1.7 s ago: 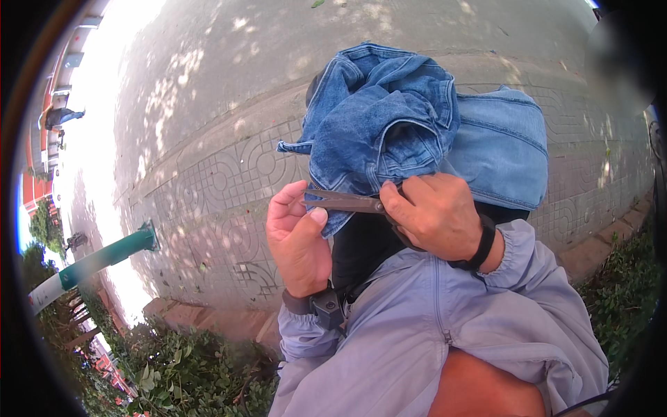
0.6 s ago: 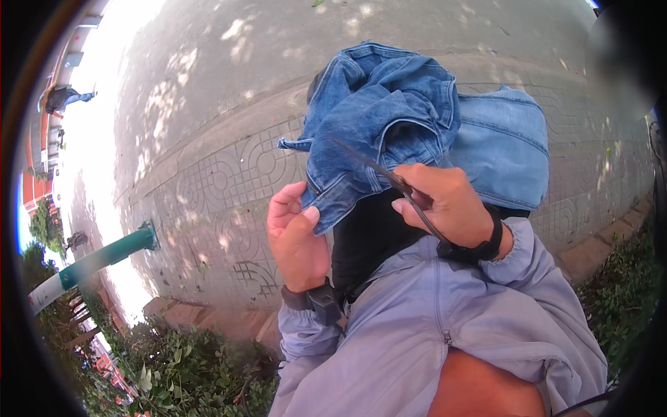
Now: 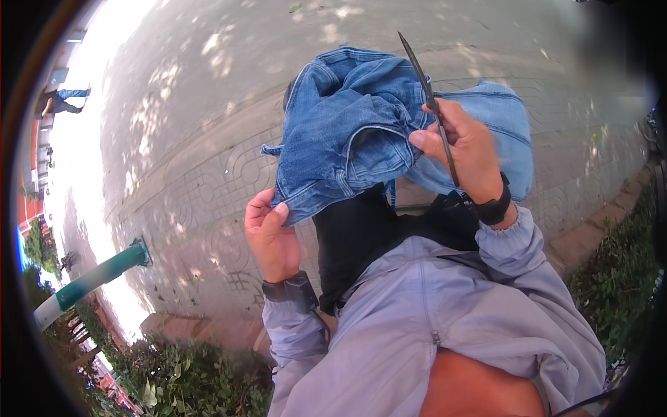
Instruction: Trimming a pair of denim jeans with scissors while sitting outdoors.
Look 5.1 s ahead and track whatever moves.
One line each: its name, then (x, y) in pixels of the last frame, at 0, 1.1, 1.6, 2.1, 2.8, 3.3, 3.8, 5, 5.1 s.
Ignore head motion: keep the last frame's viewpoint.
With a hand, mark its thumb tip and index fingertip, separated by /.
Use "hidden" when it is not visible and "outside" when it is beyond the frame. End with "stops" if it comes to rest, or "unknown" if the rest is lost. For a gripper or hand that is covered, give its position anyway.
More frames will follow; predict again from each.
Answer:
dark metal scissors: (432, 104) (436, 92) (418, 94) (407, 107) (395, 110) hidden hidden hidden hidden
blue denim jeans: (380, 130) (383, 129) (375, 126) (374, 121) (372, 121) (470, 124) (450, 124) stops
black-framed eyeglasses: hidden hidden hidden hidden hidden hidden (513, 78) (417, 50) (411, 45)
left hand: (281, 207)/(271, 190) (280, 199)/(275, 180) (301, 198)/(295, 185) (319, 172)/(306, 158) unknown
right hand: (415, 136)/(426, 116) (417, 104)/(422, 94) (401, 112)/(404, 99) (392, 123)/(392, 111) (383, 127)/(380, 112) (383, 123)/(381, 111) (391, 128)/(387, 114) (381, 129)/(377, 123) (381, 129)/(376, 123)

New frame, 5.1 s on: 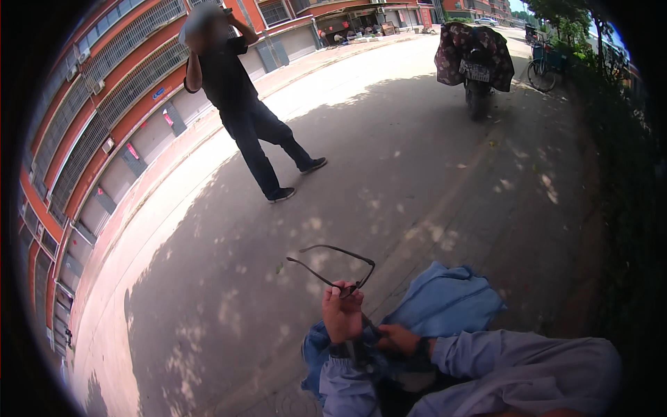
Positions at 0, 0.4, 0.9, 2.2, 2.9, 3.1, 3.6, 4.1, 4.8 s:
blue denim jeans: (417, 311) (413, 311) (411, 314) (413, 313) (411, 314) (412, 313) (411, 316) (406, 317) (398, 322)
black-framed eyeglasses: (355, 285) (366, 283) (383, 282) (386, 287) (399, 286) (407, 287) (409, 289) (389, 285) (410, 329)
left hand: (335, 288)/(339, 283) (341, 287)/(346, 283) (350, 287)/(356, 284) (359, 289)/(361, 285) (368, 287)/(371, 284) (374, 287)/(377, 284) (382, 291)/(383, 286) (355, 298)/(356, 292) (351, 358)/(343, 335)

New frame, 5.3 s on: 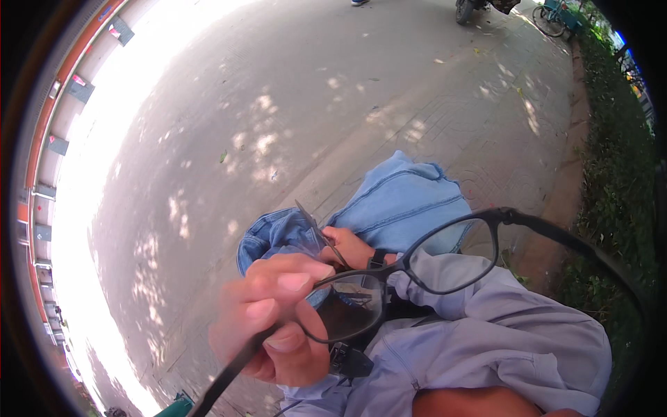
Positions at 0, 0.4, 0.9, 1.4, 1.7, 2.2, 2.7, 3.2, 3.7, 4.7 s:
blue denim jeans: (354, 217) (349, 217) (347, 220) (392, 206) (270, 248) (350, 216) (345, 217) (350, 213) (344, 220) (315, 250)
black-framed eyeglasses: (394, 268) (349, 264) (321, 277) (318, 283) (337, 308) (358, 290) (419, 331) (532, 362) hidden hidden
left hand: (277, 348)/(249, 300) (248, 364)/(212, 303) (213, 363)/(185, 321) (247, 344)/(203, 288) (269, 327)/(240, 284) (232, 374)/(196, 334) outside outside unknown
right hand: (314, 257)/(311, 249) (317, 239)/(314, 246) (316, 246)/(313, 247) (329, 247)/(330, 248) (326, 249)/(313, 238) (323, 246)/(322, 242) (324, 240)/(319, 236) (320, 251)/(316, 241) stops

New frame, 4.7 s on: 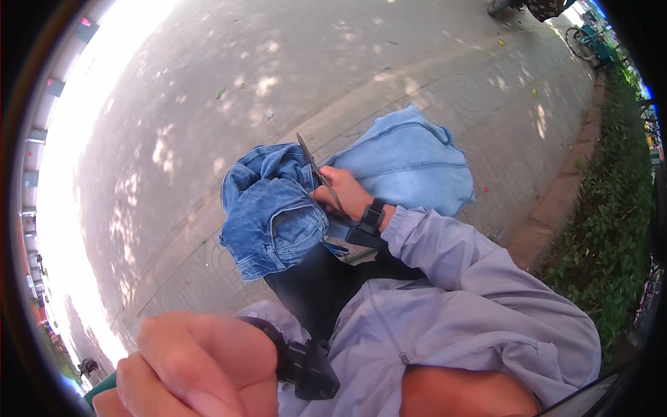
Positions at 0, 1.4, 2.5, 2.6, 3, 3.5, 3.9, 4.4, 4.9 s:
dark metal scissors: (319, 174) (320, 176) (318, 149) (318, 147) (290, 157) (361, 203) (341, 195) (362, 197) (354, 220)
blue denim jeans: (304, 193) (304, 196) (291, 193) (287, 193) (271, 203) (291, 191) (281, 203) (305, 208) (323, 178)
right hand: (310, 194)/(309, 185) (311, 192)/(307, 183) (312, 174)/(306, 156) (312, 173)/(305, 156) (284, 187)/(280, 169) (353, 224)/(354, 192) (353, 210)/(345, 186) (354, 219)/(362, 195) (348, 243)/(352, 216)

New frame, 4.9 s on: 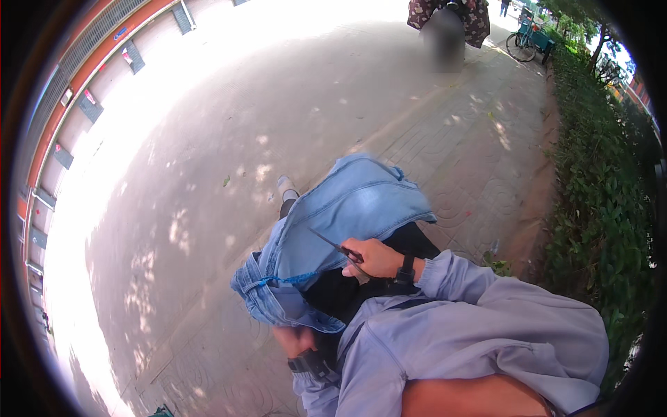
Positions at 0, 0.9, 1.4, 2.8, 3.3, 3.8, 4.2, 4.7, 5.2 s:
dark metal scissors: (347, 252) (339, 258) (344, 225) (324, 216) (331, 218) (329, 220) (329, 218) (331, 219) (330, 213)
blue denim jeans: (318, 229) (307, 246) (305, 251) (304, 239) (308, 239) (307, 242) (309, 239) stops
left hand: (304, 312)/(284, 298) (303, 304)/(295, 291) (277, 291)/(282, 279) (303, 264)/(293, 255) (295, 262)/(288, 255) (314, 261)/(309, 252) (311, 261)/(309, 253) (320, 264)/(308, 253) (322, 257)/(314, 256)
right hand: (345, 272)/(345, 251) (337, 278)/(328, 253) (344, 248)/(339, 233) (323, 242)/(317, 225) (335, 241)/(326, 228) (329, 244)/(326, 209) (334, 241)/(325, 223) (336, 234)/(326, 229) (329, 227)/(323, 222)

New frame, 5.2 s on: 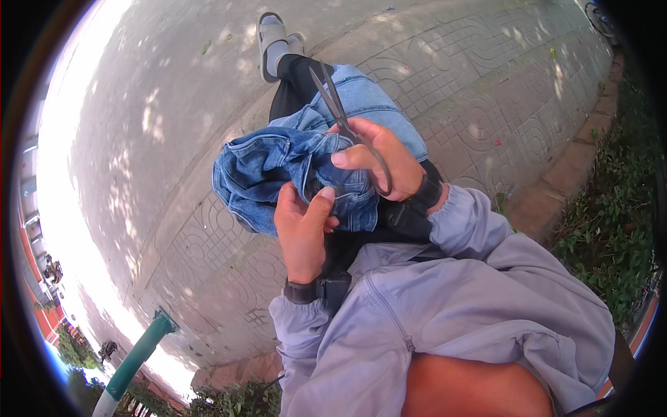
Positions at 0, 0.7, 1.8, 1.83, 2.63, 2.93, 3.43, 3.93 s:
dark metal scissors: (346, 128) (346, 126) (333, 142) (335, 141) (347, 135) (350, 129) (329, 139) (331, 138)
left hand: (324, 191)/(313, 181) (300, 207)/(296, 201) (333, 201)/(326, 199) (334, 202)/(326, 198) (336, 207)/(329, 202) (330, 206)/(322, 203) (292, 196)/(287, 186) (281, 202)/(289, 191)
right hand: (342, 157)/(332, 137) (336, 160)/(330, 129) (326, 178)/(322, 141) (326, 178)/(322, 142) (348, 156)/(341, 147) (344, 151)/(334, 138) (332, 178)/(320, 149) (334, 174)/(321, 146)

